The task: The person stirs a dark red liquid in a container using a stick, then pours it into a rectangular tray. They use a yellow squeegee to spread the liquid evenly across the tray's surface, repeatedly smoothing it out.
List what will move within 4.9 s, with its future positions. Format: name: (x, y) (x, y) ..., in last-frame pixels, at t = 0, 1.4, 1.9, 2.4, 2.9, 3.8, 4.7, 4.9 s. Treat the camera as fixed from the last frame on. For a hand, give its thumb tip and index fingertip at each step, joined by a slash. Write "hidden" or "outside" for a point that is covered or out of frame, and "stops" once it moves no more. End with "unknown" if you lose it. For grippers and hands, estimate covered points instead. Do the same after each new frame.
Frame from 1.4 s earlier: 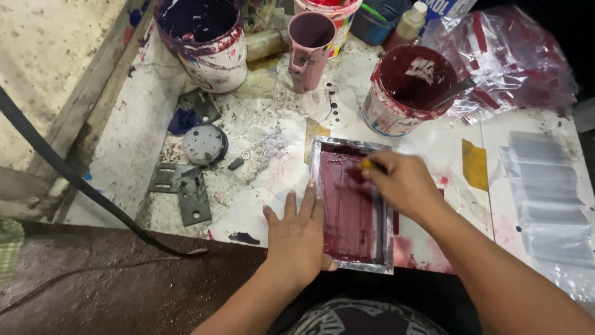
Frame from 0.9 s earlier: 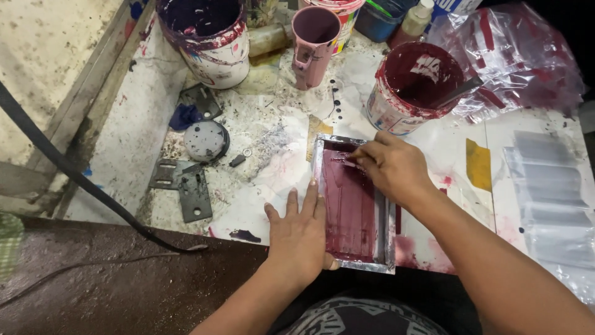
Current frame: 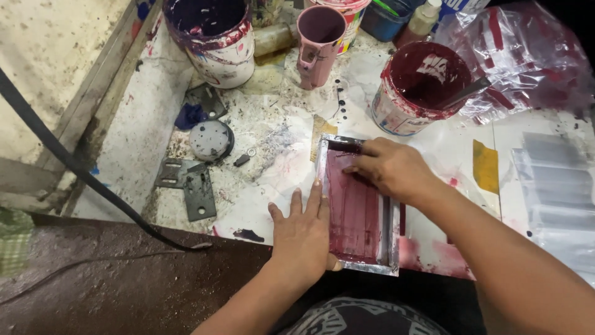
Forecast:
yellow squeegee: (353, 168) (362, 195) (355, 160) (360, 155) (357, 187) (349, 255) (354, 263) (354, 263)
left hand: (340, 269)/(324, 197) (338, 268)/(326, 197) (341, 269)/(324, 197) (342, 266)/(323, 196) (340, 266)/(324, 196) (338, 267)/(322, 196) (327, 208)/(312, 189) (327, 199)/(308, 185)
right hand: (353, 169)/(357, 167) (362, 199)/(358, 199) (357, 162)/(366, 164) (367, 157)/(366, 154) (357, 257)/(366, 260) (351, 267)/(355, 265) (485, 249)/(486, 237) (489, 247)/(493, 235)

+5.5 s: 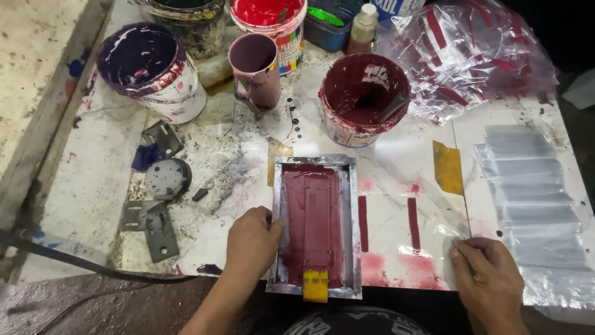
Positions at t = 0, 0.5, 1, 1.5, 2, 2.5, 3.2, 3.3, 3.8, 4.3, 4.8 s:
yellow squeegee: (315, 286) (279, 282) (186, 242) (188, 240) stops
rectangular metal screen-printing frame: (314, 226) (284, 215) (196, 186) (201, 185) (176, 165) stops
clear plastic bag with red stripes: (372, 223) (372, 223) (372, 223) (372, 223) (372, 223) (372, 227) (367, 223) (368, 224) (493, 166) (516, 25) (476, 14)
left hand: (276, 222)/(269, 233) (247, 214)/(248, 220) (147, 187)/(146, 193) (165, 181)/(150, 188) (290, 221)/(275, 220) (289, 215)/(287, 221) (293, 206)/(291, 213) (293, 206)/(291, 214) (360, 169)/(369, 170) (415, 13)/(416, 16) (393, 12)/(397, 14)
right hand: (457, 248)/(457, 241) (459, 249)/(457, 242) (465, 248)/(471, 236) (466, 246)/(472, 232) (457, 238)/(462, 226) (459, 238)/(457, 235) (459, 238)/(458, 233) (459, 238)/(459, 233) outside outside outside

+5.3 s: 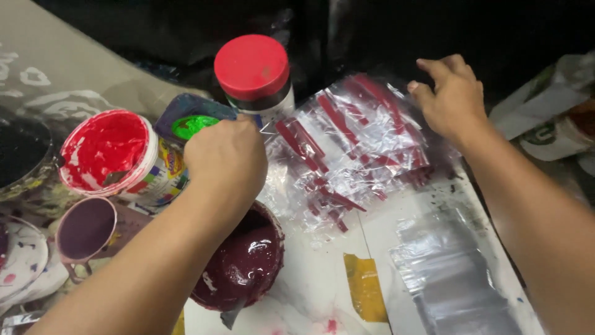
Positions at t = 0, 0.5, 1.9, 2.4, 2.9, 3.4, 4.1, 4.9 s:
plain clear plastic bag: hidden (478, 327) outside outside outside outside outside outside
left hand: (237, 147)/(244, 135) (374, 229)/(372, 221) outside outside/(464, 324) (463, 293)/(451, 275) (318, 326)/(307, 312) outside outside
right hand: (413, 83)/(419, 63) (466, 250)/(461, 231) outside outside outside outside outside/(371, 330) outside

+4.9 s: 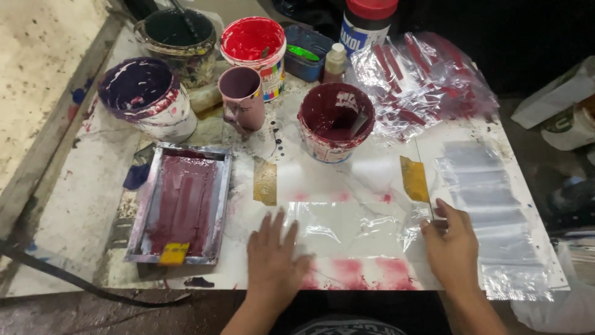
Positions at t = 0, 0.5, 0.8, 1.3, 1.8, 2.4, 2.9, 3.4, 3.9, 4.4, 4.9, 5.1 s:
plain clear plastic bag: (351, 230) (340, 231) (339, 232) (338, 231) (343, 230) stops
left hand: (310, 255)/(295, 224) (322, 267)/(303, 223) (316, 264)/(300, 221) (313, 256)/(300, 217) (314, 254)/(299, 216) (317, 253)/(296, 216) (315, 251)/(299, 216) (316, 248)/(297, 214) (319, 250)/(296, 214) stops
right hand: (427, 223)/(437, 200) (382, 256)/(394, 224) (386, 250)/(404, 222) (388, 244)/(400, 213) (391, 241)/(402, 210) (405, 238)/(417, 211) (386, 245)/(396, 212) (390, 242)/(400, 211) (390, 242)/(401, 211) (392, 243)/(400, 213) (394, 244)/(405, 212) (397, 243)/(407, 214)

